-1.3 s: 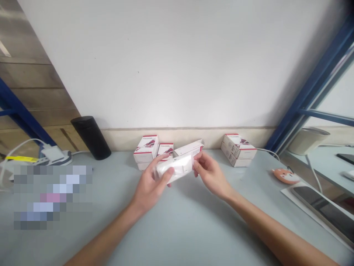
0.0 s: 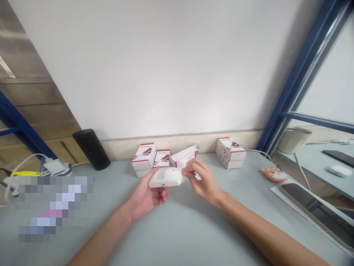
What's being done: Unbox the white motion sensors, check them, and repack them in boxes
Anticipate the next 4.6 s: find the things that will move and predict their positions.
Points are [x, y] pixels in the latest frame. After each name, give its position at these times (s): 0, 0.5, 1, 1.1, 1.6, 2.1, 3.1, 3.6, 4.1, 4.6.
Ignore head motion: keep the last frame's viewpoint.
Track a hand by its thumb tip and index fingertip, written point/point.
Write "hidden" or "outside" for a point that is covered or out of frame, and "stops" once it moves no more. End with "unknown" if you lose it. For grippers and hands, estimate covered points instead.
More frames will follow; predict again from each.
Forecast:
white motion sensor in plastic bag: [166, 177] [165, 183] [207, 145] [207, 145] [196, 146] [191, 151] [183, 161] [170, 184] [170, 180] hidden
red and white sensor box: [184, 157] [184, 157] [187, 155] [186, 155] [183, 186] [178, 183] [176, 188] [170, 194] [172, 191] [172, 185]
white mounting bracket: hidden [197, 175] [197, 175] [197, 175] hidden hidden hidden hidden [195, 173] [170, 185]
left hand: [161, 167]/[169, 180] [155, 161]/[164, 170] [188, 159]/[188, 148] [186, 160]/[186, 150] [180, 187]/[178, 172] [174, 182]/[172, 168] [176, 188]/[166, 161] [172, 194]/[174, 185] [174, 190]/[160, 182] [178, 192]/[161, 184]
right hand: [185, 173]/[184, 177] [177, 203]/[170, 167] [204, 153]/[213, 139] [203, 152]/[212, 139] [193, 163]/[202, 144] [188, 167]/[200, 149] [189, 170]/[194, 147] [186, 183]/[180, 187] [191, 174]/[188, 172] [184, 187]/[172, 185]

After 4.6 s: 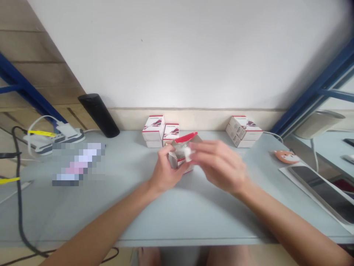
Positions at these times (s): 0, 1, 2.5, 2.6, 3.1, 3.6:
white mounting bracket: [185, 153] [182, 148] [181, 146] [181, 144] [181, 145] hidden
left hand: [189, 162]/[174, 152] [187, 157]/[173, 150] [186, 155]/[171, 138] [186, 155]/[169, 138] [186, 155]/[178, 138] [187, 156]/[186, 143]
right hand: [199, 157]/[190, 153] [212, 145]/[209, 144] [196, 156]/[190, 149] [196, 152]/[193, 140] [195, 151]/[195, 139] [195, 152]/[198, 147]

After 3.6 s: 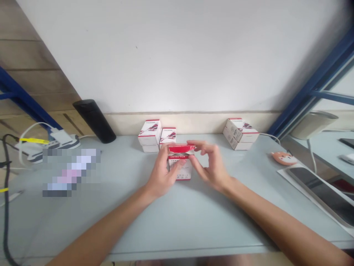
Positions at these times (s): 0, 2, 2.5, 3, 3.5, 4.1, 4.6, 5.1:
red and white sensor box: [181, 162] [167, 132] [172, 130] stops
red and white sensor box: [242, 130] [242, 130] [237, 128] [227, 128] [213, 135] [199, 138] [188, 150] [188, 154]
left hand: [184, 161]/[182, 148] [155, 142]/[151, 129] [157, 144]/[148, 132] [160, 147]/[156, 136] [155, 151]/[155, 133] [183, 163]/[176, 150] [186, 163]/[181, 147] [179, 161]/[182, 147]
right hand: [192, 157]/[194, 152] [175, 149]/[162, 134] [233, 131]/[238, 124] [225, 134]/[227, 126] [213, 141]/[214, 134] [202, 150]/[206, 139] [198, 156]/[193, 144] [203, 151]/[199, 153]

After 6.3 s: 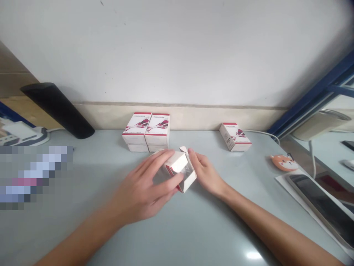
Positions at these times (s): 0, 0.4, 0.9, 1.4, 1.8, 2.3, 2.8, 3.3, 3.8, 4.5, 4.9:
red and white sensor box: [178, 170] [170, 163] [173, 162] [171, 157] [171, 158] [176, 160] [169, 158] [172, 158] stops
white motion sensor with antenna: hidden hidden hidden hidden hidden hidden [213, 138] [197, 139] [177, 161] [178, 180] [180, 184]
clear plastic bag: hidden hidden hidden hidden hidden hidden [215, 136] [200, 138] [182, 157] [191, 159] [208, 146]
left hand: [166, 184]/[182, 177] [169, 176]/[169, 156] [167, 173]/[170, 156] [161, 165]/[161, 143] [161, 165]/[156, 142] [162, 167]/[157, 145] [159, 161]/[157, 150] [163, 168]/[161, 152] [169, 171]/[177, 167] [172, 179]/[187, 175] [175, 181]/[183, 175]
right hand: [188, 151]/[187, 169] [194, 166]/[184, 162] [187, 164]/[189, 160] [188, 161]/[187, 159] [194, 159]/[191, 161] [209, 150]/[207, 154] [227, 128]/[227, 131] [215, 131]/[218, 135] [198, 152]/[196, 148] [205, 143]/[203, 148] [226, 125]/[234, 132]

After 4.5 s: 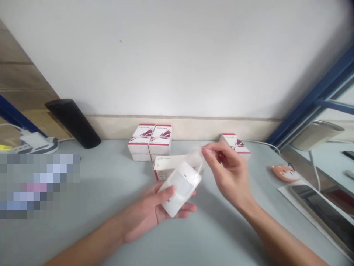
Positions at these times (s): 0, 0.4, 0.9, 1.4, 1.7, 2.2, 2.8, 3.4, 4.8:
white motion sensor with antenna: [179, 188] [181, 193] [183, 209] [178, 195] [174, 190] [174, 192] [177, 196] [175, 200] [172, 195]
clear plastic bag: [191, 167] [207, 155] [196, 148] stops
left hand: [173, 187]/[188, 184] [176, 189]/[184, 184] [182, 220]/[191, 199] [170, 182]/[189, 182] [164, 183]/[181, 180] [165, 180]/[187, 188] [174, 180]/[188, 196] [172, 181]/[187, 197] [170, 177]/[185, 186]
right hand: [204, 152]/[203, 156] [223, 135]/[231, 142] [210, 144]/[213, 136] [215, 145]/[213, 141] [185, 169]/[179, 169] [203, 150]/[197, 161] [246, 127]/[239, 134] [240, 130]/[239, 132] [217, 142]/[214, 147]

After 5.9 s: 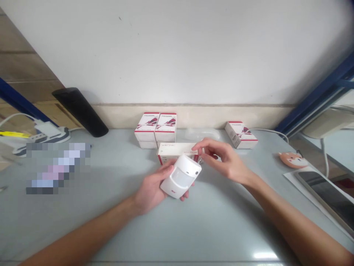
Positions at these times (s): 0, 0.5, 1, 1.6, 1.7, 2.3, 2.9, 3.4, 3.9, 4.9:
white motion sensor with antenna: [181, 177] [180, 173] [165, 161] [170, 165] [170, 165] [176, 170] [179, 169] [184, 170] [188, 167] [187, 168]
clear plastic bag: [202, 134] [201, 134] [211, 124] [196, 139] [195, 139] [193, 147] [189, 144] [195, 159] [191, 158] [186, 163]
left hand: [175, 165]/[188, 164] [173, 163]/[188, 161] [156, 149]/[174, 151] [163, 153]/[180, 157] [164, 152]/[180, 153] [169, 158]/[175, 147] [170, 162]/[179, 153] [180, 173]/[184, 158] [185, 177]/[189, 168] [187, 183]/[182, 169]
right hand: [202, 155]/[194, 154] [212, 145]/[212, 133] [225, 130]/[224, 126] [216, 139]/[213, 135] [216, 140]/[213, 136] [214, 139]/[214, 133] [195, 156]/[197, 149] [192, 175]/[190, 164] [196, 179]/[204, 174] [195, 182]/[192, 181]

